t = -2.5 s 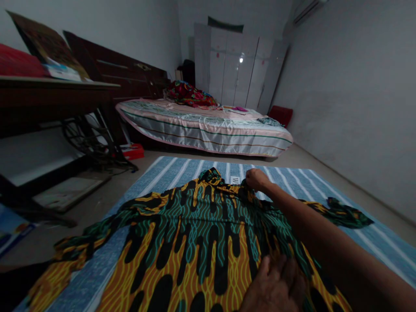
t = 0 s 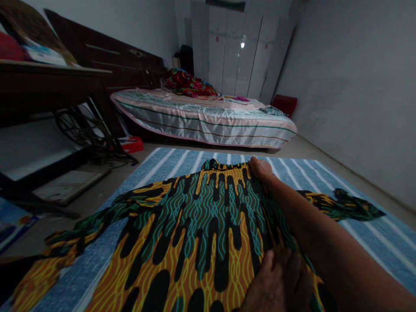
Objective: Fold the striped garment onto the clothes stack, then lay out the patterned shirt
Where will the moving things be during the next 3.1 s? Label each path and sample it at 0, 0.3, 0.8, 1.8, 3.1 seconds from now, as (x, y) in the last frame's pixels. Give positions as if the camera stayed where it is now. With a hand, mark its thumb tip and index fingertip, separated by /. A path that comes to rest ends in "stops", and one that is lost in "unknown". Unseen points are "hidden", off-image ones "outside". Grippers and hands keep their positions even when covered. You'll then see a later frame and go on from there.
left hand: (308, 296)/(307, 273) (310, 301)/(308, 273) (308, 301)/(308, 270) outside/(310, 271) outside/(308, 276)

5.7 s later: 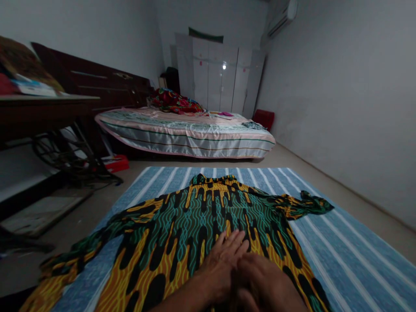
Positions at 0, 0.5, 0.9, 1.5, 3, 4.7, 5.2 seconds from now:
left hand: (250, 279)/(254, 245) (255, 277)/(254, 245) (255, 279)/(254, 246) (257, 284)/(253, 249) (175, 204)/(169, 205) (179, 191)/(174, 192) (178, 190)/(173, 191)
right hand: (241, 292)/(232, 275) (238, 189)/(240, 185) (238, 184)/(240, 186) (228, 200)/(229, 199) (211, 232)/(206, 236) stops

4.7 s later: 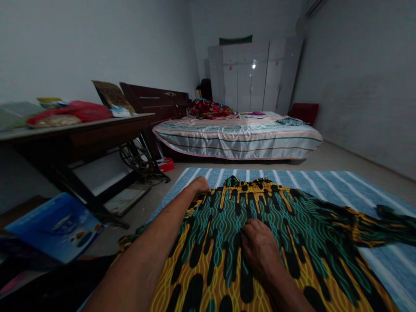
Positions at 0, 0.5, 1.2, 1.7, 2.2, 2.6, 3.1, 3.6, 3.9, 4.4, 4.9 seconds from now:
left hand: (213, 188)/(209, 189) (213, 187)/(208, 188) (207, 186)/(210, 181) (210, 186)/(210, 184) (225, 185)/(226, 182) (225, 185)/(227, 183) (226, 178)/(228, 177) (221, 180)/(223, 178) (224, 183)/(223, 183) (223, 182)/(224, 179) (220, 180)/(215, 182)

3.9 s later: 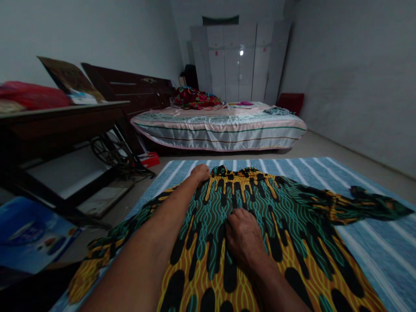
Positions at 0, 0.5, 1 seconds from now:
left hand: (209, 176)/(208, 176) (208, 175)/(209, 172) (204, 173)/(199, 176)

